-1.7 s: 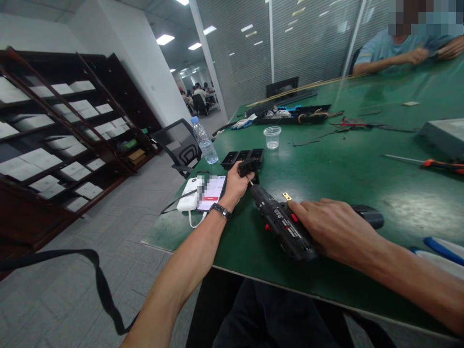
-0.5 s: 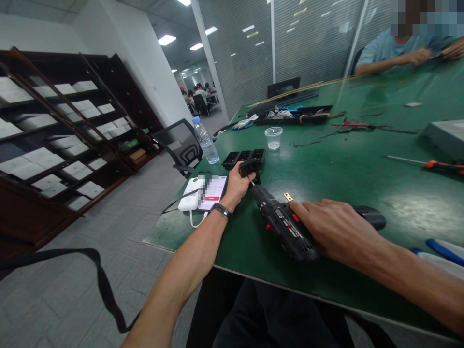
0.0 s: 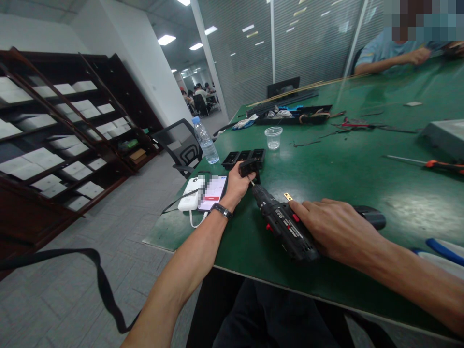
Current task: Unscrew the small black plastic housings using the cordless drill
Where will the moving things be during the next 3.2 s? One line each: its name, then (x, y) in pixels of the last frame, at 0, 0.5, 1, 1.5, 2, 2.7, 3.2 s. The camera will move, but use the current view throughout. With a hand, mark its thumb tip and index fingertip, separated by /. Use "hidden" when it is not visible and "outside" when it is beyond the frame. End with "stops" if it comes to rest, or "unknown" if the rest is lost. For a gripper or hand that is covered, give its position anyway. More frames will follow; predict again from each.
black and red cordless drill: (289, 228) (288, 228) (287, 229) (294, 222) stops
right hand: (311, 227)/(295, 215) (309, 228)/(294, 215) (310, 228)/(295, 216) (311, 225)/(294, 208) (312, 220)/(293, 202) (314, 222)/(293, 206) (317, 220)/(294, 204)

